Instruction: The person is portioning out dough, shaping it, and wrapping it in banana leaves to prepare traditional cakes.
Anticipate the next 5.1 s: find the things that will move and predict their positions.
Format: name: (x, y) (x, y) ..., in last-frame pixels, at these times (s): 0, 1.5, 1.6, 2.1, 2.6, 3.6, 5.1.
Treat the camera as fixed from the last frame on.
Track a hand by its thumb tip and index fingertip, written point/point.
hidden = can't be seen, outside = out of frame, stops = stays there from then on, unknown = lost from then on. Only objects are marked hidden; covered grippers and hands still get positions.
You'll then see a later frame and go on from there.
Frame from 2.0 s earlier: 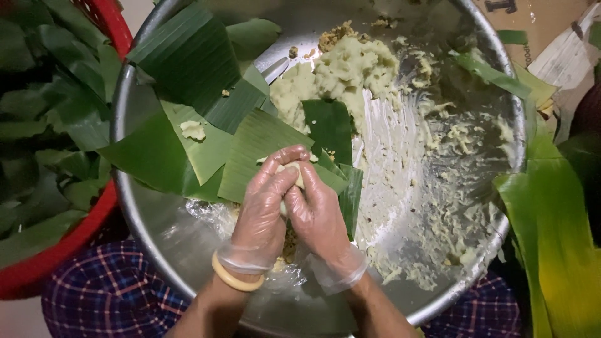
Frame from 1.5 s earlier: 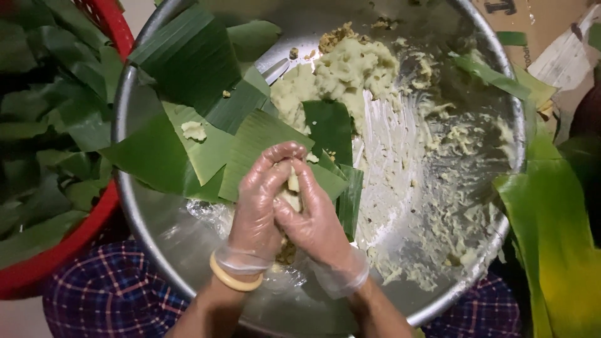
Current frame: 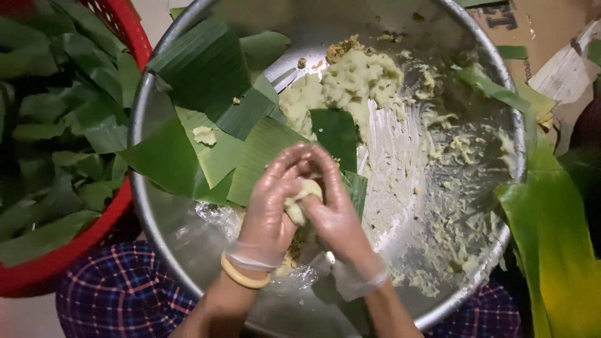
pale dough ball: (302, 199) (272, 170) (284, 178) (291, 183) (298, 184) (246, 163) (365, 194)
rectangular banana leaf piece: hidden (328, 186) (328, 186) hidden hidden (312, 200) (335, 198)
left hand: (305, 178)/(304, 143) (276, 168)/(265, 130) (286, 171)/(285, 140) (288, 165)/(297, 144) (308, 178)/(308, 151) (236, 150)/(232, 126) (288, 158)/(306, 119)
right hand: (300, 193)/(309, 146) (299, 206)/(296, 200) (318, 191)/(316, 182) (304, 202)/(297, 183) (302, 198)/(300, 186) (340, 201)/(330, 191) (372, 173)/(370, 151)

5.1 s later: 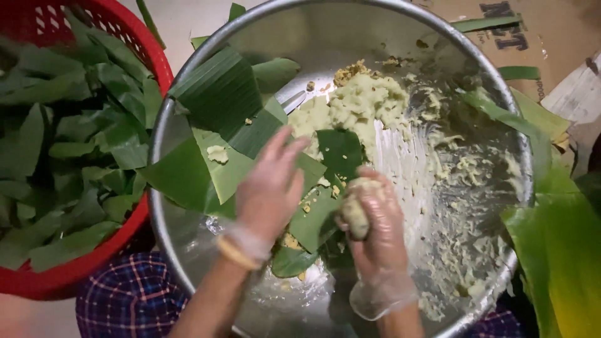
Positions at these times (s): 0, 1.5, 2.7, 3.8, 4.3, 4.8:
pale dough ball: (358, 208) (256, 192) hidden hidden hidden hidden
large ribbed banana leaf piece: (302, 174) (264, 196) (285, 209) (285, 225) (294, 230) hidden
left hand: (285, 172)/(302, 135) (232, 187)/(250, 197) (287, 203)/(284, 169) (279, 201)/(302, 189) (307, 237)/(321, 217) (204, 163)/(213, 150)
right hand: (363, 188)/(365, 166) (267, 233)/(261, 193) (294, 218)/(298, 218) (287, 236)/(279, 216) unknown

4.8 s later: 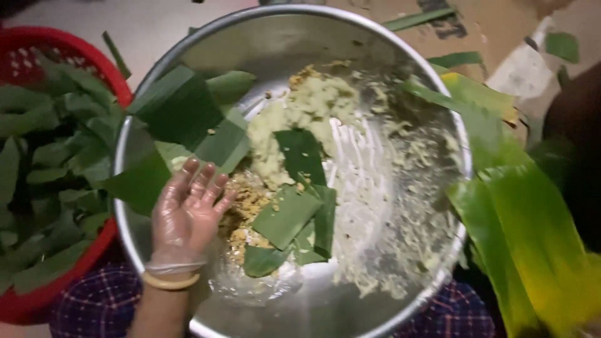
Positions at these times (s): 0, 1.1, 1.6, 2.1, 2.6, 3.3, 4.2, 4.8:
pale dough ball: hidden (258, 169) (304, 207) (220, 213) (204, 201) (209, 195) (211, 215) (206, 229)
left hand: (180, 175)/(191, 162) (183, 171)/(194, 159) (193, 169)/(208, 158) (216, 199)/(221, 188) (198, 178)/(205, 163) (213, 191)/(210, 159) (211, 200)/(213, 189) (182, 184)/(215, 170)
right hand: outside/(589, 257) (252, 189)/(252, 186) (300, 206)/(300, 185) (220, 215)/(220, 219) (276, 199)/(277, 175) (251, 202)/(248, 190) (207, 212)/(214, 221) (202, 219)/(205, 229)

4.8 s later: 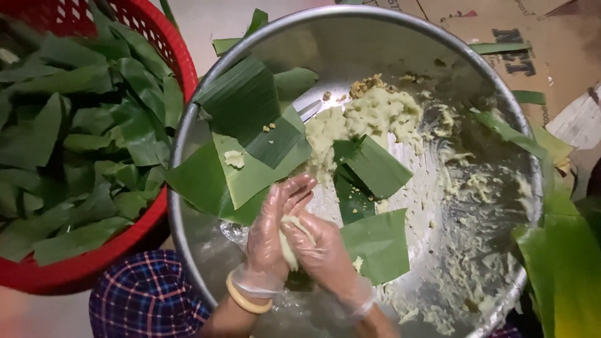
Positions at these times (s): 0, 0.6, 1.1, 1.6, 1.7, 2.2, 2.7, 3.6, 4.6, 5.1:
pale dough ball: (292, 239) (287, 240) (329, 219) (323, 231) (305, 210) (295, 211) (259, 192) (272, 193) (308, 201) (296, 206)
left hand: (276, 190)/(306, 178) (256, 181)/(285, 169) (299, 193)/(330, 187) (332, 220)/(341, 213) (305, 196)/(315, 189) (300, 203)/(304, 189) (260, 172)/(268, 155) (264, 176)/(270, 165) (285, 188)/(311, 165) (285, 186)/(304, 170)
right hand: (285, 227)/(286, 238) (282, 257)/(269, 232) (332, 201)/(314, 203) (357, 196)/(349, 165) (338, 207)/(339, 183) (302, 223)/(299, 206) (318, 218)/(317, 210) (290, 230)/(290, 231) (306, 209)/(304, 184) (290, 223)/(290, 185)

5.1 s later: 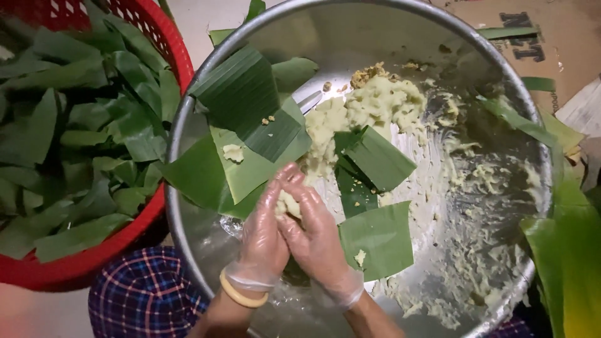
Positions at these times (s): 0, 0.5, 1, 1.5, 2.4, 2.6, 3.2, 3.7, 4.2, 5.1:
pale dough ball: (287, 204) (273, 194) (291, 198) (289, 199) (283, 198) (284, 198) (282, 211) (290, 221) (292, 216) (290, 215)
left hand: (275, 183)/(295, 166) (263, 193)/(262, 159) (291, 195)/(295, 163) (269, 184)/(295, 161) (270, 190)/(287, 163) (274, 184)/(295, 161) (265, 171)/(288, 160) (278, 181)/(300, 168) (286, 182)/(305, 169) (284, 185)/(298, 169)
right hand: (282, 221)/(280, 183) (281, 212)/(305, 161) (306, 214)/(295, 182) (301, 216)/(293, 184) (276, 225)/(287, 172) (282, 217)/(288, 169) (277, 219)/(269, 189) (302, 219)/(278, 209) (296, 214)/(283, 203) (303, 215)/(279, 195)

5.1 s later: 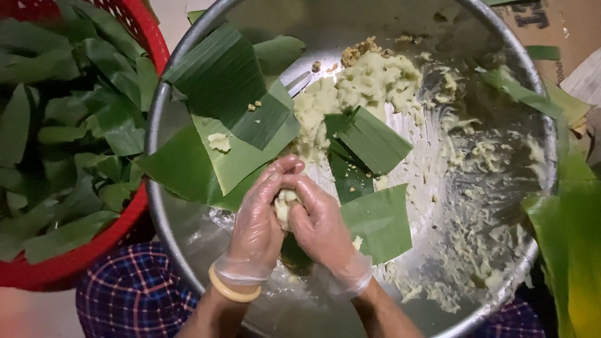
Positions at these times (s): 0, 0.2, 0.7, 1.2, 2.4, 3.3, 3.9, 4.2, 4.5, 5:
right hand: (298, 205)/(273, 184) (295, 207)/(270, 183) (296, 207)/(273, 191) (293, 207)/(271, 192) (293, 204)/(275, 194) (295, 204)/(275, 195) (293, 204)/(276, 196) (293, 202)/(276, 195) (295, 204)/(275, 193) (296, 202)/(278, 172)

